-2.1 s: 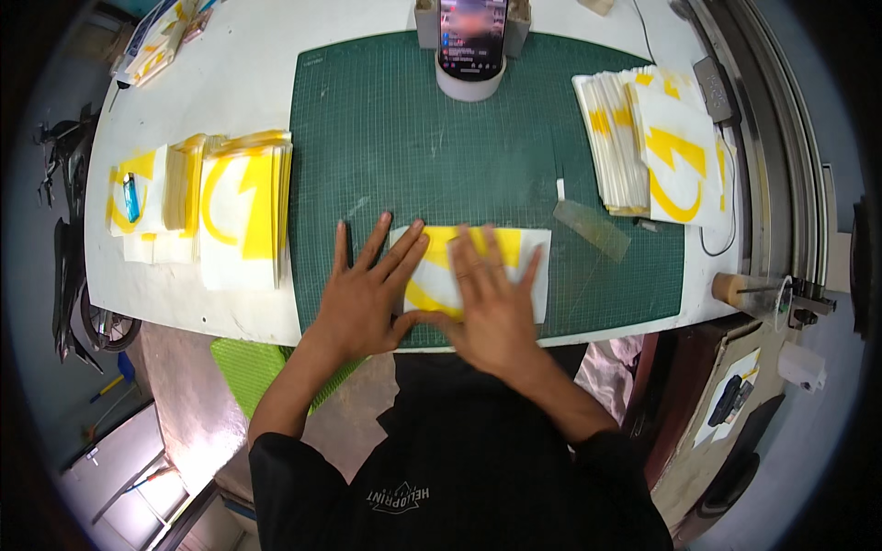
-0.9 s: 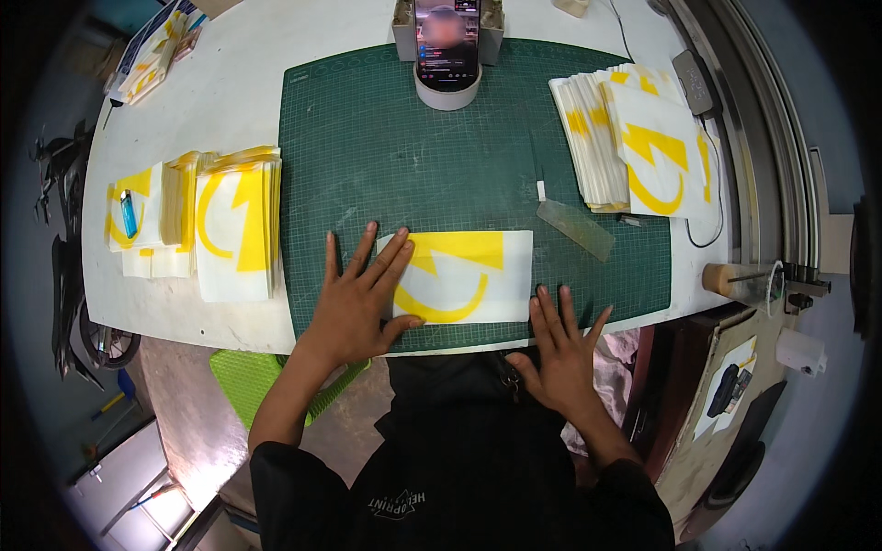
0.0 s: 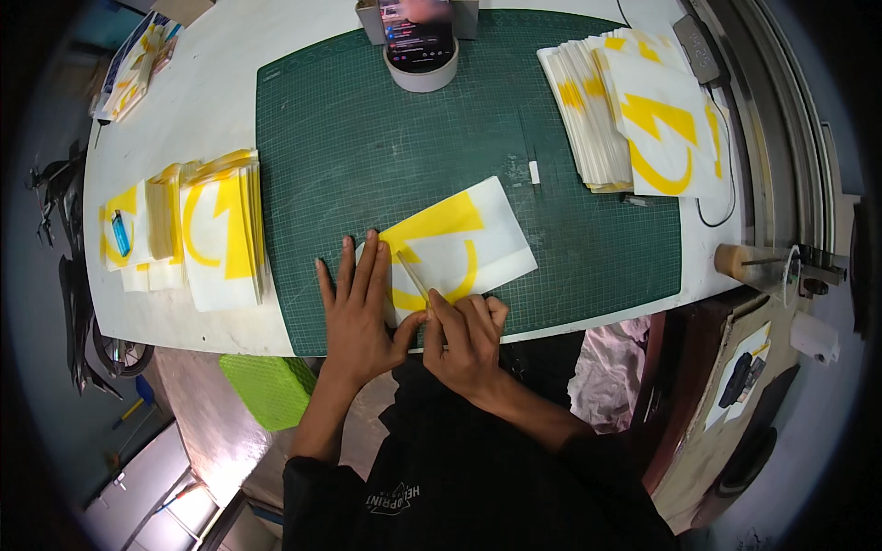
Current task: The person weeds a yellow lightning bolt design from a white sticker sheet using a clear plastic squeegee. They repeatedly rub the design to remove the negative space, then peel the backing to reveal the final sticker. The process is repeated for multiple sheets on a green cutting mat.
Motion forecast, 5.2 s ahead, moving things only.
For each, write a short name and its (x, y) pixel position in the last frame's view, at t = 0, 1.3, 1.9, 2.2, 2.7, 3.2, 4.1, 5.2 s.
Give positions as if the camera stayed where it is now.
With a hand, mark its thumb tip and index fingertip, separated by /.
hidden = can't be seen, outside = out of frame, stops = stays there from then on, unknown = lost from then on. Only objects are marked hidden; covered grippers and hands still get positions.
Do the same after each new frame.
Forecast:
white sheet with yellow lightning logo: (444, 252) (448, 249) (477, 236) (478, 244) (457, 238) (451, 231) (455, 232) (424, 278)
clear plastic squeegee: (418, 281) (548, 170) (450, 324) (487, 311) (492, 324) (465, 295) (514, 302) (581, 246)
left hand: (425, 312)/(379, 244) (436, 310)/(393, 248) (454, 233)/(465, 209) (453, 249)/(457, 208) (461, 271)/(476, 229) (464, 280)/(472, 228) (456, 304)/(481, 238) (432, 299)/(417, 251)
right hand: (436, 315)/(437, 293) (555, 199)/(560, 188) (469, 331)/(452, 316) (520, 329)/(506, 316) (528, 332)/(512, 323) (489, 294)/(480, 269) (539, 316)/(540, 292) (483, 305)/(510, 267)

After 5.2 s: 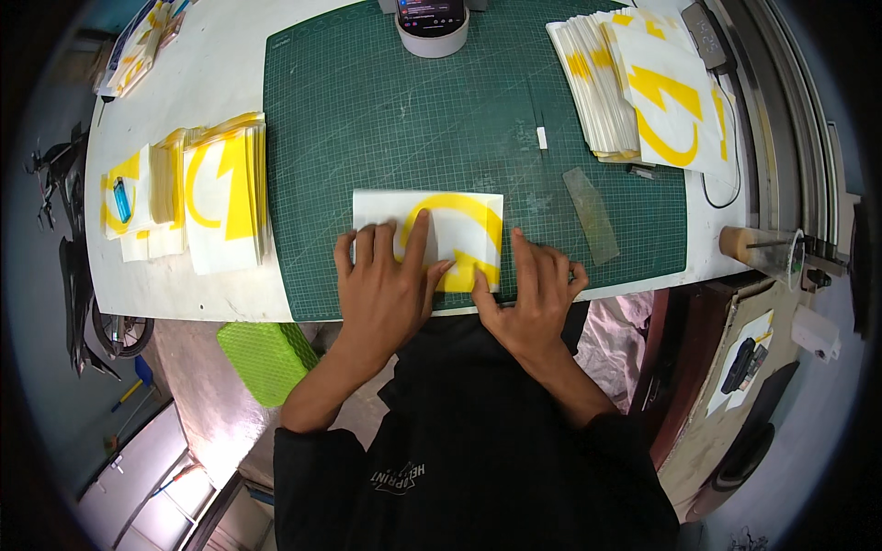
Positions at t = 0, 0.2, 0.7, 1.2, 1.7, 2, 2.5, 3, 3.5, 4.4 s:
white sheet with yellow lightning logo: (430, 241) (451, 268) (235, 217) (227, 216) stops
white sheet with yellow lightning logo: (661, 99) (661, 99) (661, 99) (661, 99) (672, 104) (674, 118) (496, 217) (489, 242) (501, 260) (482, 238)
left hand: (437, 263)/(423, 213) (442, 253)/(423, 210) (186, 195)/(173, 182) (385, 227)/(372, 196) (470, 249)/(467, 215) (488, 246)/(488, 214) (419, 201)/(450, 205) (424, 250)/(424, 223) (431, 257)/(432, 232) (353, 227)/(326, 200)
right hand: (489, 272)/(517, 233) (519, 261)/(533, 230) (690, 177)/(712, 136) (682, 176)/(678, 154) (671, 198)/(667, 176) (676, 191)/(672, 172) (541, 285)/(571, 241) (572, 222)/(575, 223) (580, 281)/(563, 239) (593, 271)/(529, 216)

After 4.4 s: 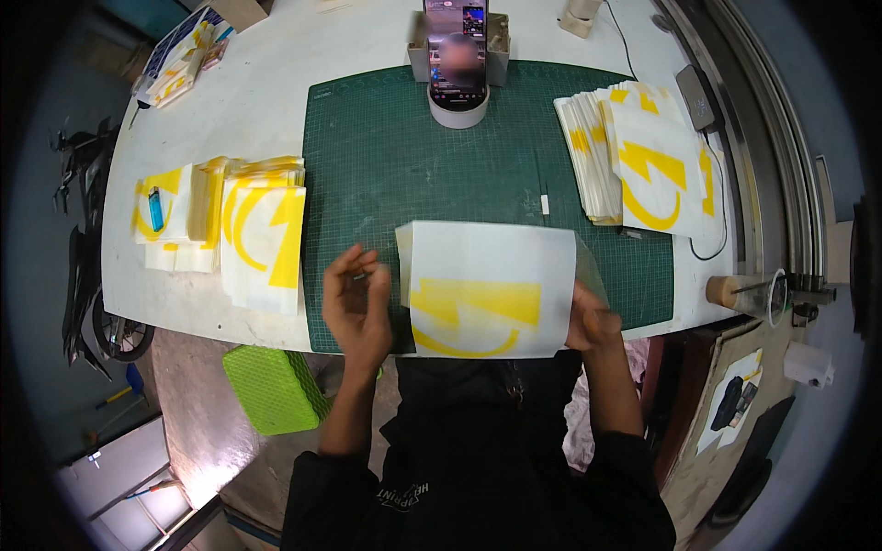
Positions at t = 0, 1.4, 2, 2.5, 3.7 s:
white sheet with yellow lightning logo: (489, 289) (488, 235) (477, 248) stops
left hand: (377, 271)/(356, 245) (445, 266)/(412, 226) (494, 323)/(496, 282) (496, 331)/(498, 289) (506, 339)/(508, 290)
right hand: (585, 320)/(530, 272) (526, 259)/(537, 247) (551, 284)/(567, 249) (540, 321)/(535, 297) (524, 329)/(530, 300)

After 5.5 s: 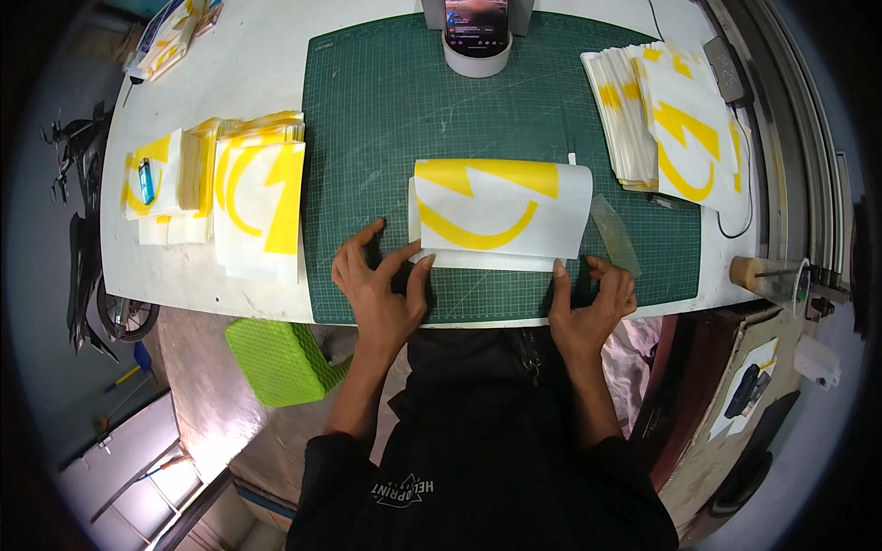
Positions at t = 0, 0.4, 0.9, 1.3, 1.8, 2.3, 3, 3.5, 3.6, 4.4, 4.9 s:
white sheet with yellow lightning logo: (499, 215) (501, 216) (499, 238) (496, 224) (495, 222) (495, 210) stops
left hand: (419, 261)/(409, 246) (501, 304)/(495, 268) (510, 326)/(501, 286) (485, 301)/(498, 274) (440, 291)/(461, 263) (435, 275)/(446, 254) (427, 280)/(444, 254) (433, 277)/(442, 256) (438, 277)/(443, 256) (442, 279)/(441, 253) (444, 283)/(441, 252)
right hand: (559, 271)/(589, 260) (559, 271)/(587, 259) (573, 241)/(605, 183) (561, 173)/(563, 141) (551, 173)/(556, 147) (478, 303)/(479, 271) (454, 319)/(450, 275) unknown

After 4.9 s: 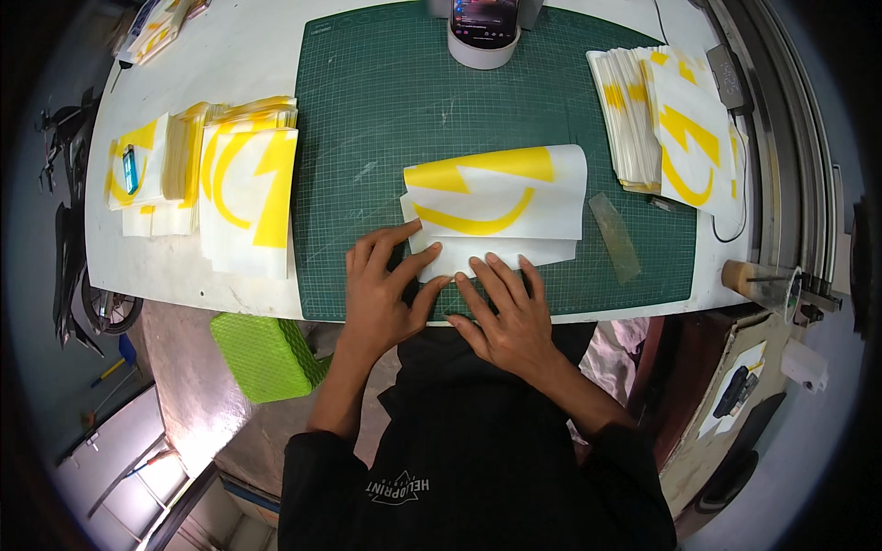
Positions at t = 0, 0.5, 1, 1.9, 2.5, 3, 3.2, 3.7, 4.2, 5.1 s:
white sheet with yellow lightning logo: (495, 209) (496, 212) (490, 208) (499, 232) (493, 230) (497, 239) (499, 226) stops
left hand: (438, 281)/(436, 249) (438, 282)/(434, 251) (437, 274)/(431, 250) (515, 335)/(514, 273) (508, 322)/(516, 274) (459, 299)/(482, 257) (473, 295)/(483, 218) (466, 302)/(455, 177) (466, 300)/(451, 178) (476, 242)/(449, 169)
right hand: (451, 322)/(462, 280) (501, 298)/(518, 268) (546, 289)/(565, 264) (575, 189)/(577, 139) (557, 256)/(562, 239) (541, 288)/(531, 253) (546, 288)/(531, 209) (543, 286)/(533, 182) (542, 241)/(557, 174) (536, 227)/(556, 166)

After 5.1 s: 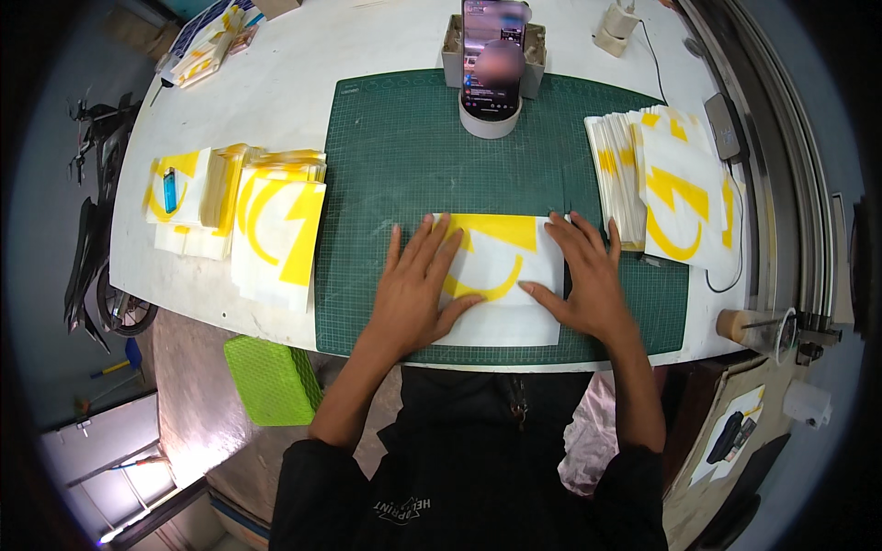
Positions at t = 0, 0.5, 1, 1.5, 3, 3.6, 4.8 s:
white sheet with yellow lightning logo: (493, 278) (496, 297) (495, 297) (495, 298) (499, 295) (496, 297) (492, 298)
left hand: (476, 295)/(455, 228) (470, 334)/(479, 310) (476, 364)/(475, 329) (478, 366)/(473, 330) (494, 383)/(472, 329) (486, 361)/(468, 319) (544, 376)/(521, 339)
right hand: (531, 282)/(552, 227) (522, 337)/(518, 318) (517, 357)/(520, 335) unknown

